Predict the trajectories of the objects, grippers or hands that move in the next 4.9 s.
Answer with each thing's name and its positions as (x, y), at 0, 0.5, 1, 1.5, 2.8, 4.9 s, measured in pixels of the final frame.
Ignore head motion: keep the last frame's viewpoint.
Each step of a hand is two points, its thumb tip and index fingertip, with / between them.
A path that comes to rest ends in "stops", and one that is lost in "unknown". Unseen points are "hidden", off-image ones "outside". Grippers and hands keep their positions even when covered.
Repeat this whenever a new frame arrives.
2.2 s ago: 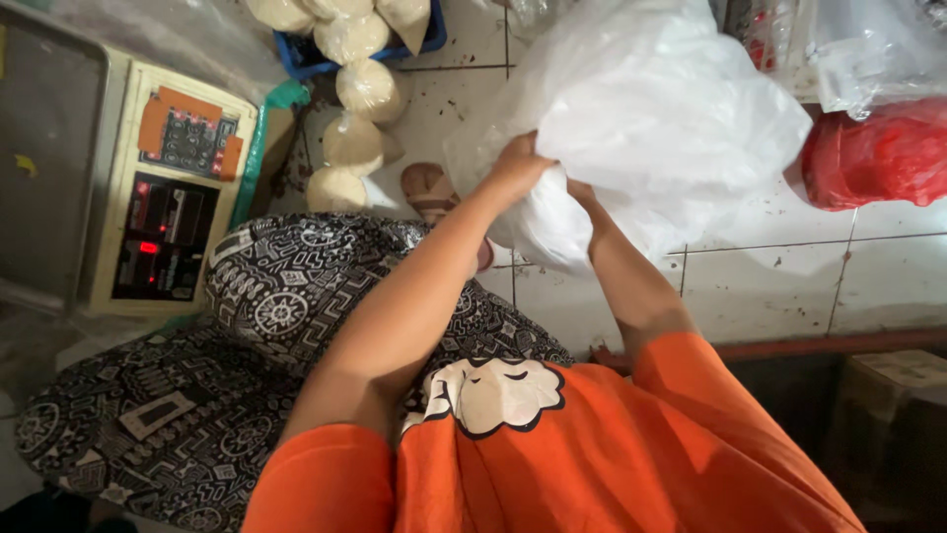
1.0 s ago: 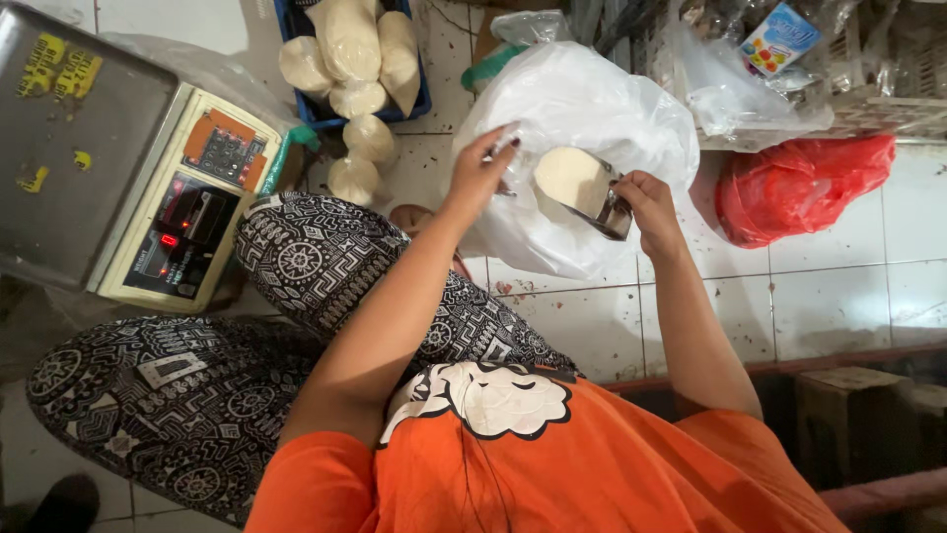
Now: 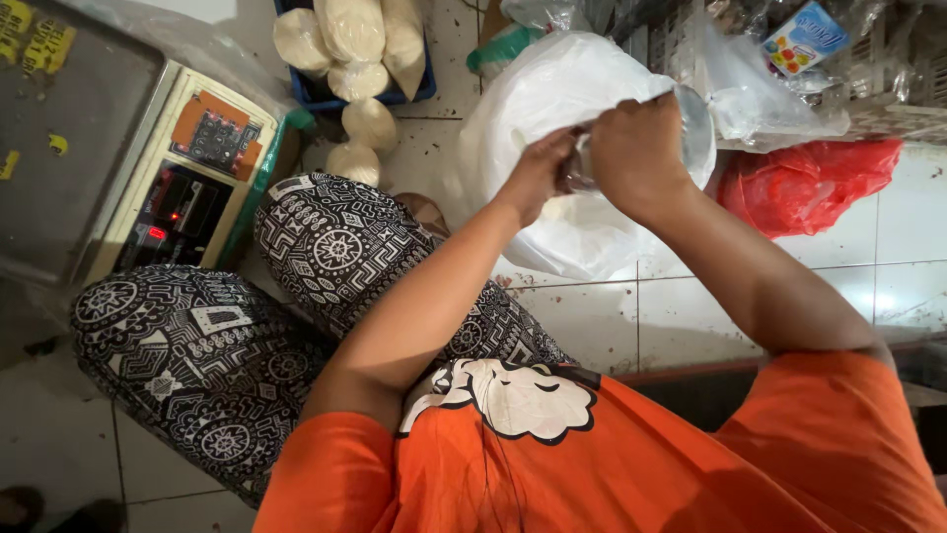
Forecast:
metal scoop: (673, 141) (588, 211) hidden hidden (530, 188) (581, 188)
clear plastic bag of sugar: (571, 170) (493, 153) (477, 150) (483, 140) (479, 162) (39, 148)
left hand: (574, 140)/(594, 131) (460, 125)/(476, 123) (435, 128)/(444, 128) (433, 110)/(449, 118) (458, 122)/(453, 127) outside
right hand: (608, 149)/(616, 144) (608, 208)/(629, 203) (526, 184)/(536, 163) (519, 179)/(525, 157) (554, 179)/(553, 176) (604, 163)/(609, 179)

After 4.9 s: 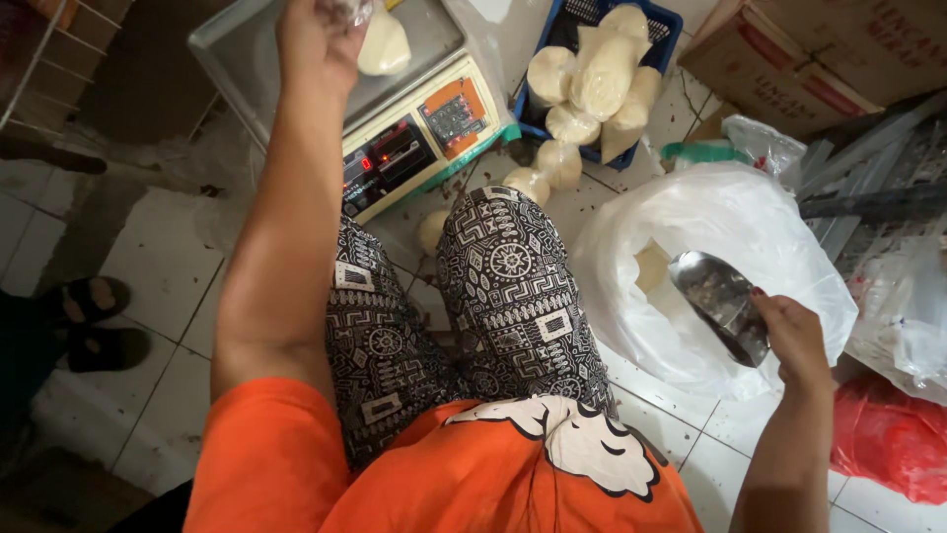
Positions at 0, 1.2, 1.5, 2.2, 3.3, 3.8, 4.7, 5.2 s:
large white plastic sack: (713, 278) (690, 242) (696, 251) (707, 249) (754, 281) (683, 225) (662, 227) (654, 217)
metal scoop: (719, 303) (662, 315) (661, 254) (746, 336) (871, 366) (638, 319) (642, 316) (686, 250)
clear plastic bag of sugar: (377, 38) (336, 31) stops
left hand: outside (646, 197)/(651, 183) (656, 176)/(649, 183) (688, 177)/(675, 127) (657, 203)/(662, 204) (611, 197)/(596, 202) (620, 217)/(576, 178) (579, 230)/(567, 198)
right hand: (757, 295)/(752, 311) (698, 288)/(736, 276) (690, 238)/(716, 236) (773, 271)/(773, 278) (886, 321)/(882, 316) (635, 289)/(653, 246) (652, 281)/(679, 263) (721, 224)/(724, 229)

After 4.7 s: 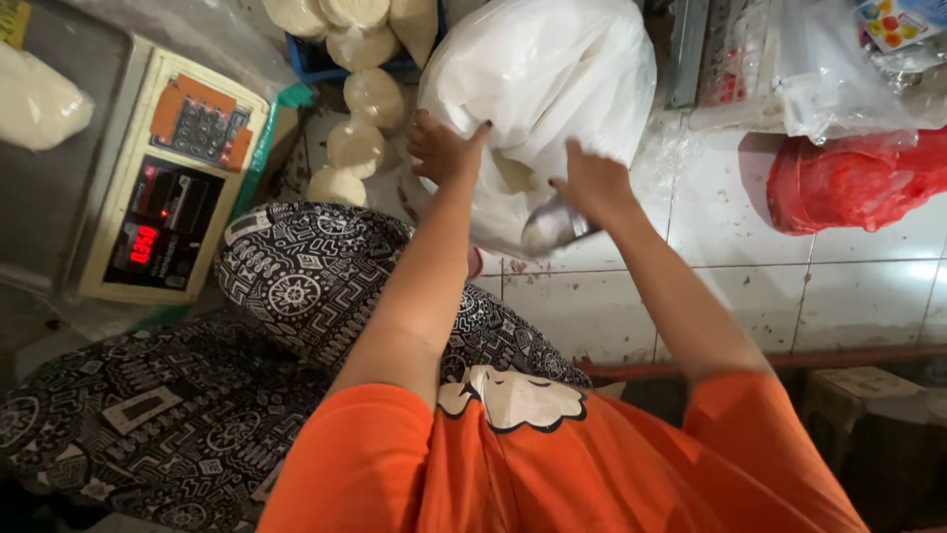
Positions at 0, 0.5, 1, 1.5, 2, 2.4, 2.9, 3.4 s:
large white plastic sack: (536, 118) (527, 105) (543, 102) (551, 112) (569, 104) (573, 121) (568, 126) (556, 168)
metal scoop: (556, 227) (578, 123) (578, 151) (562, 170) (535, 163) (560, 173) (574, 177) (579, 181)
left hand: (488, 130)/(421, 112) (458, 163)/(428, 134) (485, 153)/(455, 132) (485, 135)/(463, 133) (527, 136)/(519, 128) (551, 138)/(542, 129) (515, 130)/(490, 109) (175, 83)/(113, 47)
right hand: (548, 187)/(568, 151) (599, 77)/(605, 79) (589, 160)/(611, 137) (573, 166)/(584, 151) (527, 164)/(529, 160) (558, 179)/(563, 180) (599, 192)/(610, 198) (614, 181)/(627, 180)

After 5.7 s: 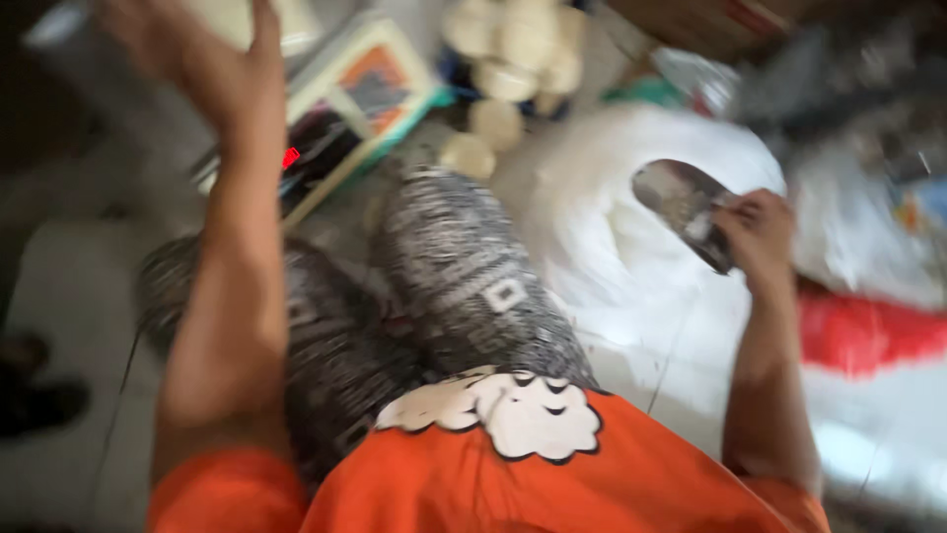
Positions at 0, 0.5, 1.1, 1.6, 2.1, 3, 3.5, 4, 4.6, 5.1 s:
large white plastic sack: (651, 222) (651, 222) (636, 186) (634, 194) (661, 201) (637, 190) (625, 196) stops
metal scoop: (687, 210) (627, 230) (613, 215) hidden hidden (647, 218) (657, 225) (516, 96) outside outside
clear plastic bag of sugar: (252, 21) (252, 21) (252, 21) (252, 21) (252, 21) (252, 21) (252, 21) (182, 23) (202, 33) (204, 25)
right hand: (718, 212)/(731, 206) (649, 233)/(651, 234) (631, 212)/(635, 202) (607, 250)/(612, 242) (633, 243)/(643, 244) (666, 229)/(677, 238) (683, 232)/(692, 236) (566, 99)/(590, 91) outside unknown

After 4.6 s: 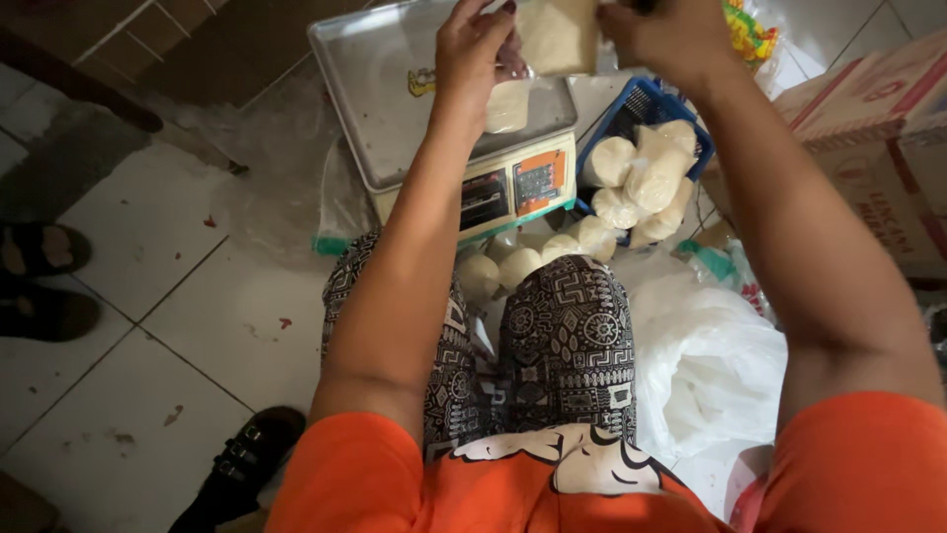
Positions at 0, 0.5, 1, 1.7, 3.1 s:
metal scoop: (562, 33) (640, 86) (720, 140) (722, 415) (657, 363)
clear plastic bag of sugar: (506, 92) (494, 82) (519, 88) (469, 50) (469, 50)
left hand: (511, 12)/(513, 2) (483, 45)/(484, 46) (481, 79)/(475, 74) (718, 321)/(712, 298) (706, 347)/(704, 327)

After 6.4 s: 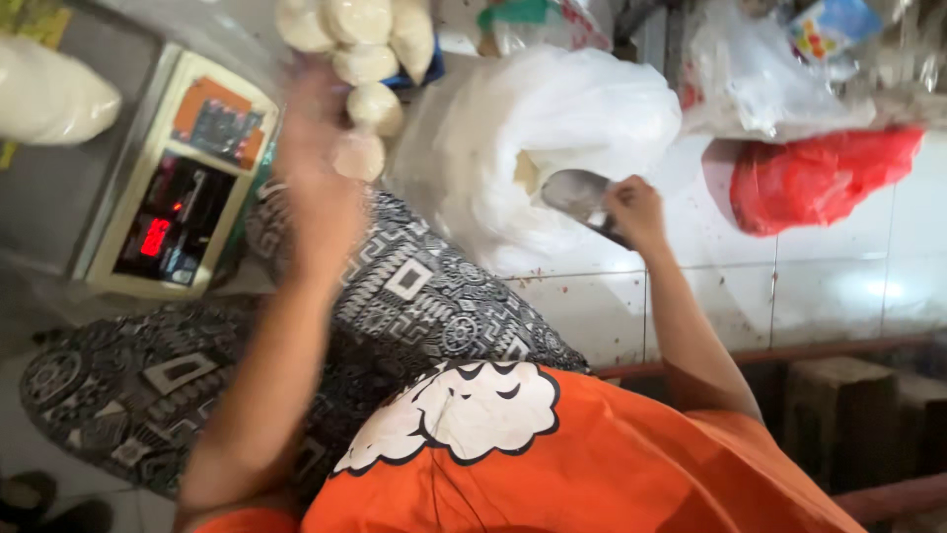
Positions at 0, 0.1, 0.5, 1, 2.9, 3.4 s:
large white plastic sack: (545, 155) (545, 155) (559, 159) (562, 154) (378, 249) (378, 249)
metal scoop: (583, 201) (569, 204) (530, 194) (545, 197) hidden hidden
clear plastic bag of sugar: (53, 95) (53, 95) (53, 95) (53, 95) (84, 107) (71, 116)
left hand: (365, 142)/(334, 97) (506, 181)/(505, 140) (522, 222)/(520, 171) (524, 215)/(519, 168) outside outside
right hand: (607, 197)/(615, 195) (583, 206)/(591, 204) (543, 191)/(544, 185) (565, 189)/(569, 196) unknown

